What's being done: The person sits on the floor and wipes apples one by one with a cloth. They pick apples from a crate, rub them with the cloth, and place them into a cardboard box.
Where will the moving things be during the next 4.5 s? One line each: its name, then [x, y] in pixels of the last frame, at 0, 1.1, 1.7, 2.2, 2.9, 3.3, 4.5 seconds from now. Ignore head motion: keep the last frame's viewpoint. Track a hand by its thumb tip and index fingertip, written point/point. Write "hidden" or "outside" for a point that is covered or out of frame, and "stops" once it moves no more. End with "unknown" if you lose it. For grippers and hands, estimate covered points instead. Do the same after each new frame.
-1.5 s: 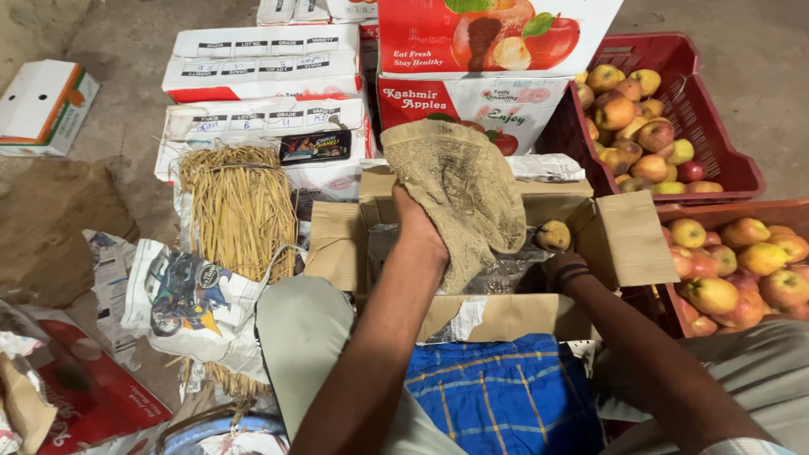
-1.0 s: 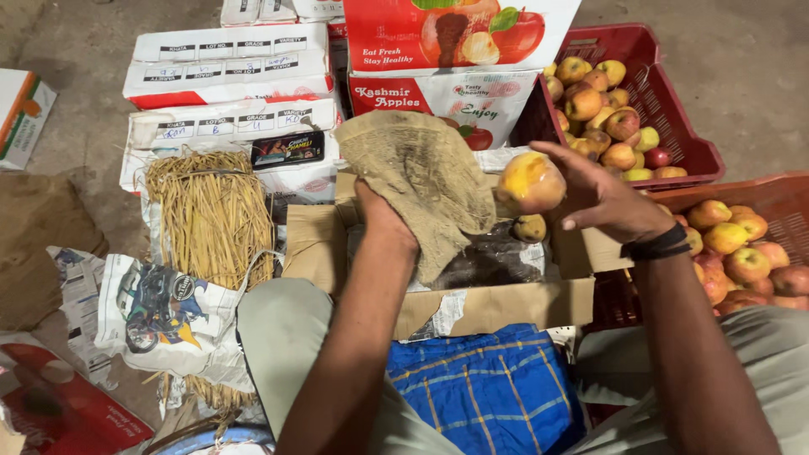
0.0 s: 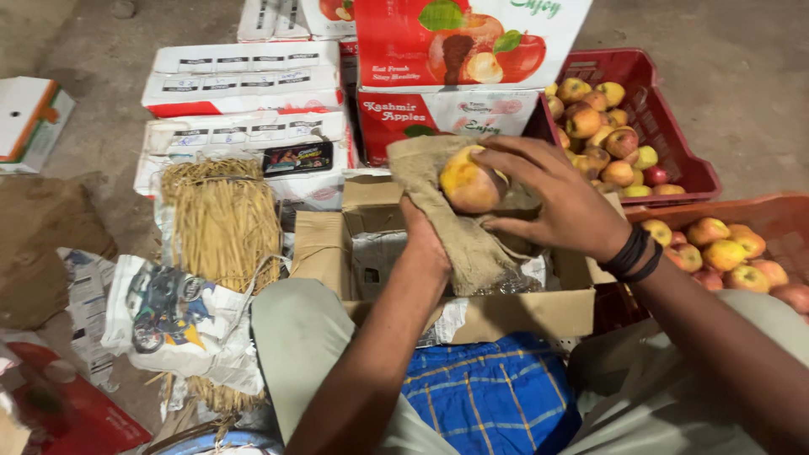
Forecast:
beige wiping cloth: [458, 221] [457, 221] [466, 219] [494, 243] [481, 237] [473, 226] [469, 225]
yellow-orange apple: [473, 181] [477, 189] [482, 177] [504, 204] [497, 188] [486, 176] [490, 174]
left hand: [421, 166]/[471, 149] [423, 161]/[462, 151] [422, 162]/[473, 148] [442, 178]/[495, 164] [431, 171]/[478, 160] [421, 173]/[471, 156] [420, 168]/[475, 155]
right hand: [486, 227]/[477, 155] [483, 226]/[478, 155] [486, 171]/[496, 124] [510, 237]/[494, 172] [502, 215]/[487, 158] [507, 174]/[513, 127] [496, 204]/[493, 140]

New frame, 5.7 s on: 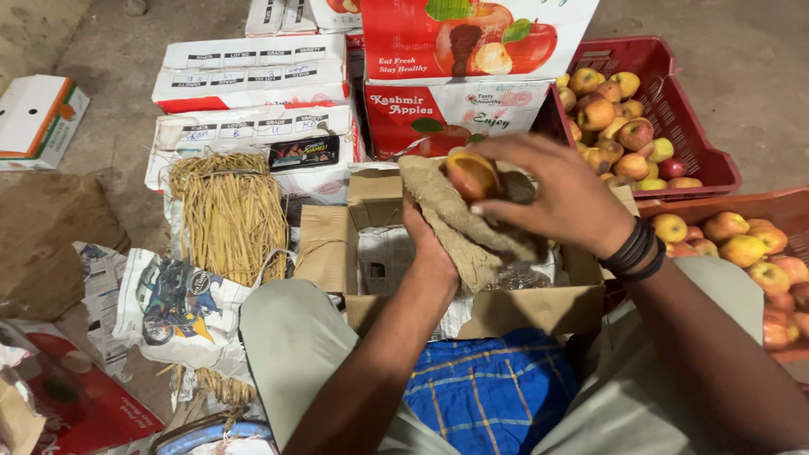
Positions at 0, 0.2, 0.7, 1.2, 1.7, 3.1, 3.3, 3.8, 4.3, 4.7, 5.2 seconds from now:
beige wiping cloth: [463, 222] [462, 226] [447, 216] [430, 191] [451, 176] [469, 226] [470, 224] [475, 225] [478, 240] [479, 222] [484, 226]
yellow-orange apple: [471, 177] [477, 180] [503, 207] [474, 221] [475, 212] [485, 191] [478, 183] [479, 186] [487, 207] [493, 173] [488, 188]
left hand: [408, 179]/[463, 161] [428, 166]/[470, 160] [409, 159]/[458, 146] [391, 175]/[435, 168] [413, 154]/[449, 162] [414, 167]/[458, 158] [411, 168]/[456, 154] [407, 168]/[453, 158] [418, 174]/[470, 171] [411, 169]/[461, 158] [410, 166]/[457, 157]
right hand: [480, 213]/[474, 150] [477, 215]/[466, 144] [511, 255]/[477, 167] [473, 266]/[454, 190] [486, 245]/[474, 177] [499, 187]/[501, 125] [486, 226]/[475, 156] [497, 176]/[506, 134] [493, 217]/[475, 176] [494, 210]/[493, 141] [505, 188]/[502, 135]

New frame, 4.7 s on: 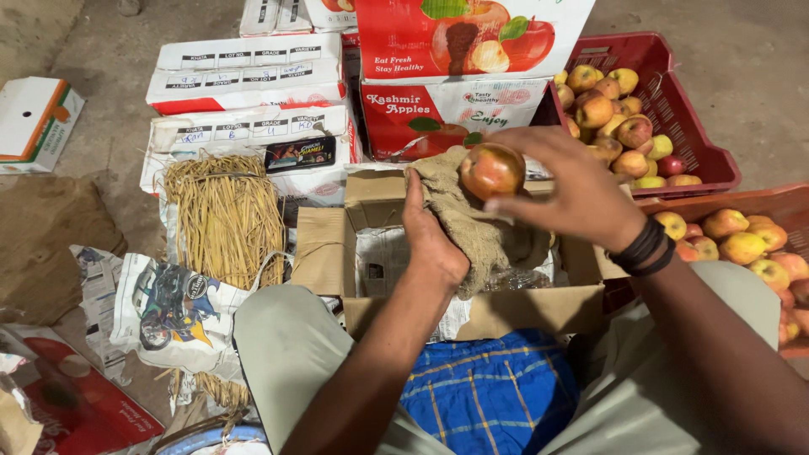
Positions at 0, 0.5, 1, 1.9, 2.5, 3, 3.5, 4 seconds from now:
beige wiping cloth: [478, 221] [483, 225] [480, 220] [474, 220] [472, 225] [471, 206] [464, 221] [482, 221]
yellow-orange apple: [492, 172] [487, 187] [501, 170] [493, 171] [484, 187] [522, 142] [483, 193] [504, 166]
left hand: [409, 168]/[459, 157] [408, 165]/[455, 155] [407, 162]/[467, 150] [408, 165]/[477, 157] [401, 165]/[459, 152] [401, 162]/[453, 150] [397, 168]/[446, 154] [412, 164]/[462, 152]
right hand: [493, 209]/[491, 140] [504, 187]/[500, 134] [500, 198]/[494, 132] [491, 192]/[490, 144] [494, 214]/[479, 154] [516, 173]/[531, 105] [494, 227]/[480, 151] [499, 204]/[505, 127]

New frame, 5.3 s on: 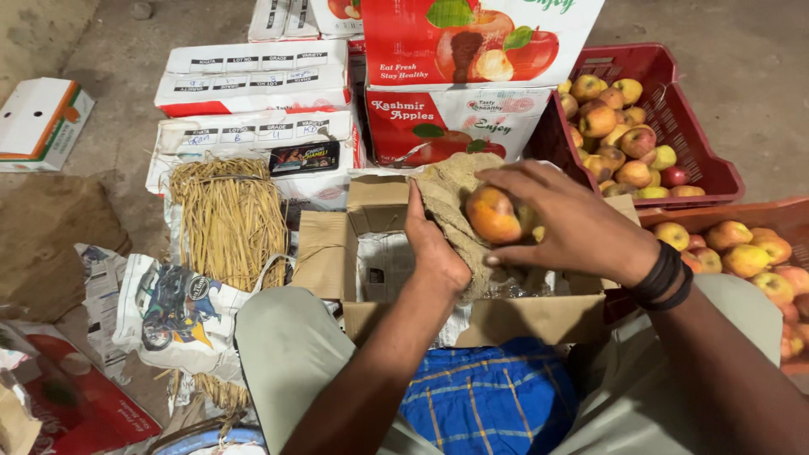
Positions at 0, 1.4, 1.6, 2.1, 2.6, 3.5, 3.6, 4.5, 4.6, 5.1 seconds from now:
beige wiping cloth: [463, 217] [442, 205] [447, 206] [457, 205] [450, 210] [415, 205] [406, 200] [345, 165] [343, 164] [321, 166]
small brownish bruised apple: [544, 240] [544, 240] [527, 235] [526, 219] [526, 198] hidden hidden hidden hidden hidden
stained newspaper sheet: [508, 281] [508, 281] [508, 281] [508, 281] [508, 281] [508, 281] [508, 281] [484, 262] stops
left hand: [409, 179]/[454, 161] [369, 183]/[412, 155] [374, 180]/[415, 157] [389, 178]/[430, 160] [380, 189]/[422, 166] [343, 195]/[386, 159] [331, 191]/[376, 154] [258, 168]/[295, 133] [254, 167]/[287, 132] [234, 178]/[269, 146]
right hand: [493, 260]/[484, 173] [539, 203]/[545, 203] [521, 246]/[540, 221] [531, 251]/[540, 233] [523, 205]/[524, 198] [533, 113]/[521, 102] [521, 140]/[513, 142] [396, 271]/[408, 250] [391, 271]/[408, 246] [396, 275]/[404, 244]

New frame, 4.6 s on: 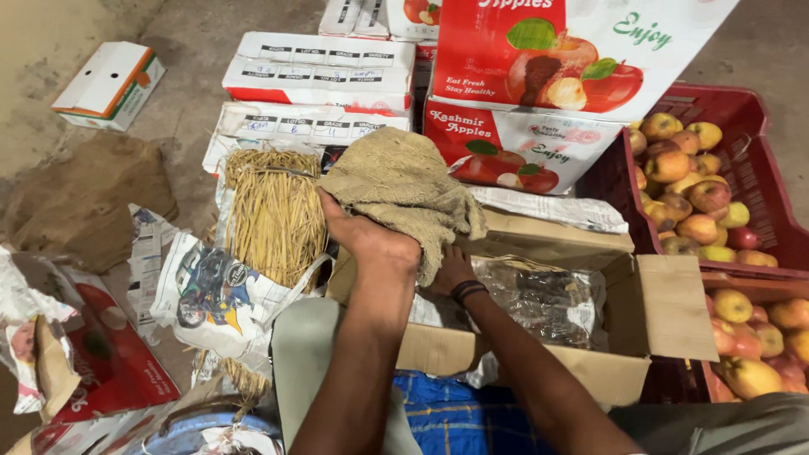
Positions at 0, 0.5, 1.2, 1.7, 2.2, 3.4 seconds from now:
beige wiping cloth: [402, 192] [379, 190] [387, 190] [384, 185] [354, 194] [347, 154]
stained newspaper sheet: [525, 300] [524, 298] [524, 302] [521, 301] [487, 272] [261, 216]
left hand: [316, 186]/[351, 153] [294, 194]/[331, 162] [300, 187]/[341, 153] [303, 178]/[343, 146] [267, 198]/[307, 162] [258, 184]/[292, 130]
right hand: [423, 289]/[443, 265] [428, 294]/[440, 263] [435, 313]/[433, 266] [427, 322]/[433, 305] [473, 234]/[469, 245] [357, 148]/[358, 156]

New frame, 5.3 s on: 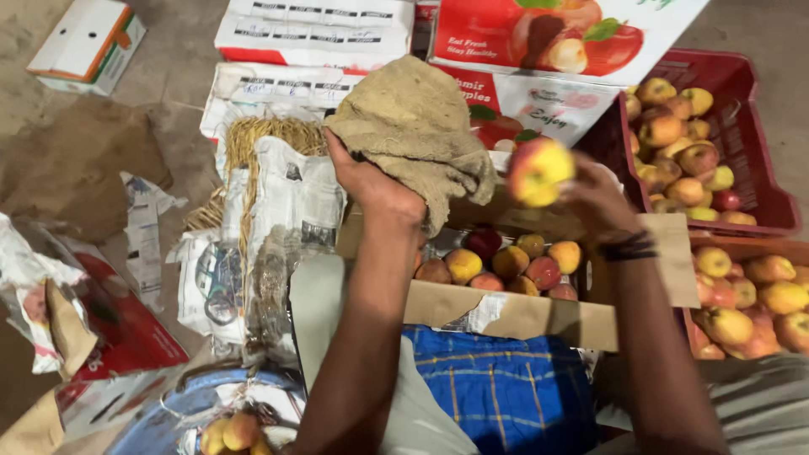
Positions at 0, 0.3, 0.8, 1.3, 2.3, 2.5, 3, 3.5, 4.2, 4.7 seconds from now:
beige wiping cloth: [415, 133] [444, 153] [483, 209] [515, 232] [502, 224] [513, 214] [522, 225] [524, 233] [516, 229] [502, 226]
large red and yellow apple: [540, 173] [641, 159] [520, 172] [528, 199] [530, 181] [545, 157] [546, 193] [540, 200] [531, 189] [524, 188]
left hand: [326, 136]/[366, 101] [361, 138]/[405, 107] [415, 156]/[460, 132] [445, 148]/[504, 138] [451, 154]/[499, 143] [447, 151]/[509, 137] [450, 158]/[519, 141] [477, 156]/[532, 148] [466, 163]/[522, 150] [462, 168]/[504, 154]
right hand: [557, 199]/[546, 170] [642, 173]/[649, 107] [512, 216]/[537, 118] [536, 206]/[519, 169] [537, 231]/[549, 140] [543, 198]/[573, 112] [564, 214]/[578, 136] [554, 184]/[549, 148] [554, 178]/[556, 136] [546, 168]/[538, 150]

